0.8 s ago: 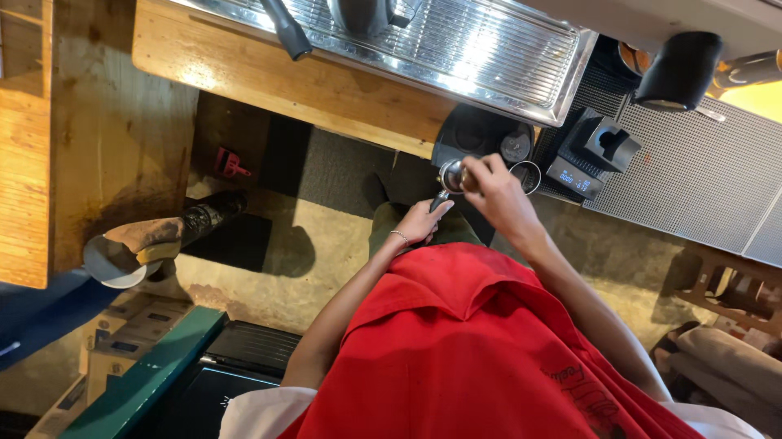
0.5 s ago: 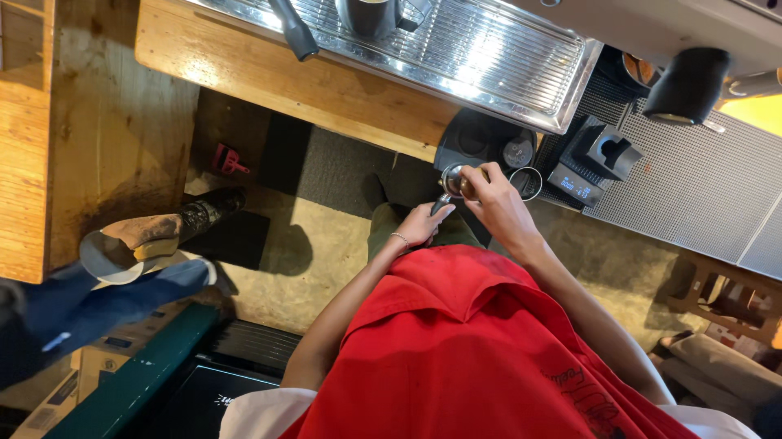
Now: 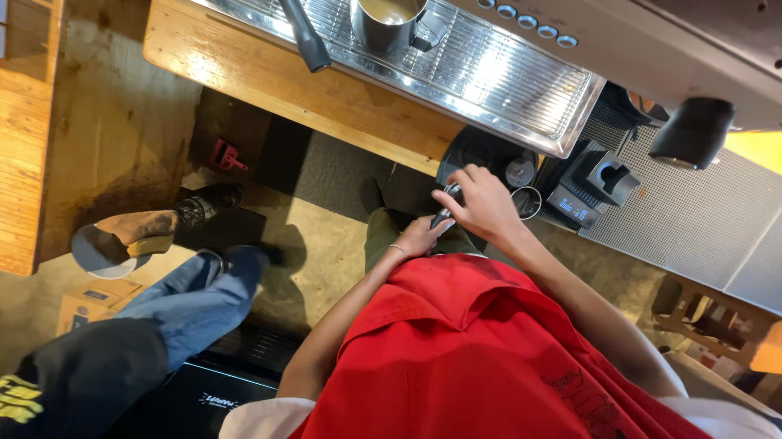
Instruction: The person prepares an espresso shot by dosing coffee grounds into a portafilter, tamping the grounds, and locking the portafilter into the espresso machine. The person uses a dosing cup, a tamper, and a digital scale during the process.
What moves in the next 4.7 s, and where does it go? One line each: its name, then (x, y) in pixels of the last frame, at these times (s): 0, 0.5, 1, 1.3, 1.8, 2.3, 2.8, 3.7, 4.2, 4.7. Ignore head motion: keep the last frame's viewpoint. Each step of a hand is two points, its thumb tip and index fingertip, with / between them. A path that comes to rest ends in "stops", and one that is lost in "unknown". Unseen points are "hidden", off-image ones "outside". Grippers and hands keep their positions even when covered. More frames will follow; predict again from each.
black-handled portafilter with coffee grounds: (445, 210) (440, 217) (438, 217) (438, 215) (445, 208) (437, 226) (427, 218) (411, 151) (437, 70) (415, 42)
wooden-handled tamper: (455, 191) hidden hidden hidden (485, 188) (494, 158) stops
left hand: (451, 222)/(441, 236) (448, 221)/(443, 233) (452, 221)/(444, 236) (454, 224)/(443, 239) (454, 224)/(444, 239) (454, 253)/(445, 259) (429, 231)/(424, 256) (387, 145)/(395, 195) (364, 178)/(369, 158) (359, 164)/(369, 155)
right hand: (435, 195)/(452, 184) (433, 190)/(450, 194) (443, 189)/(456, 195) (448, 191)/(465, 192) (474, 197)/(487, 171) (464, 189)/(470, 182) (459, 169)/(444, 178) (395, 161)/(386, 170) (456, 48)/(438, 47) (450, 12)/(439, 7)

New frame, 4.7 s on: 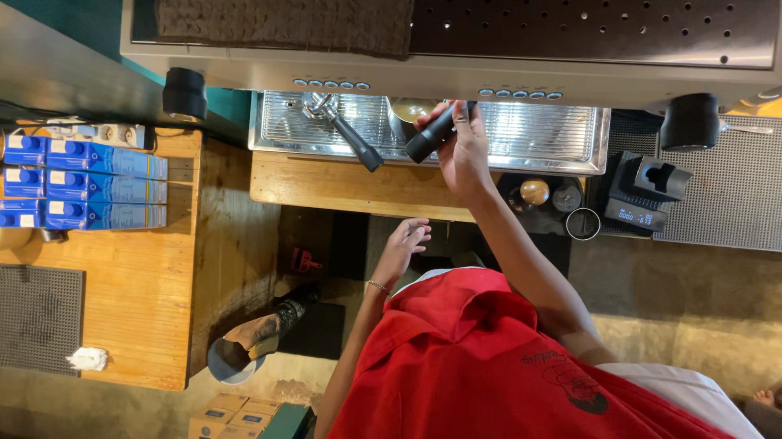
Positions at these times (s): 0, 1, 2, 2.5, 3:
black-handled portafilter with coffee grounds: (440, 128) (467, 136) stops
steel pitcher: (409, 113) (409, 113) (453, 117) (492, 115) (478, 117)
left hand: (420, 230)/(426, 220) (417, 183)/(419, 168) (475, 136)/(430, 90) (499, 135)/(463, 97) (397, 177)/(390, 159)
right hand: (460, 102)/(451, 102) (488, 107)/(459, 104) (505, 117)/(479, 120) (519, 168)/(494, 171) (418, 181)/(414, 173)

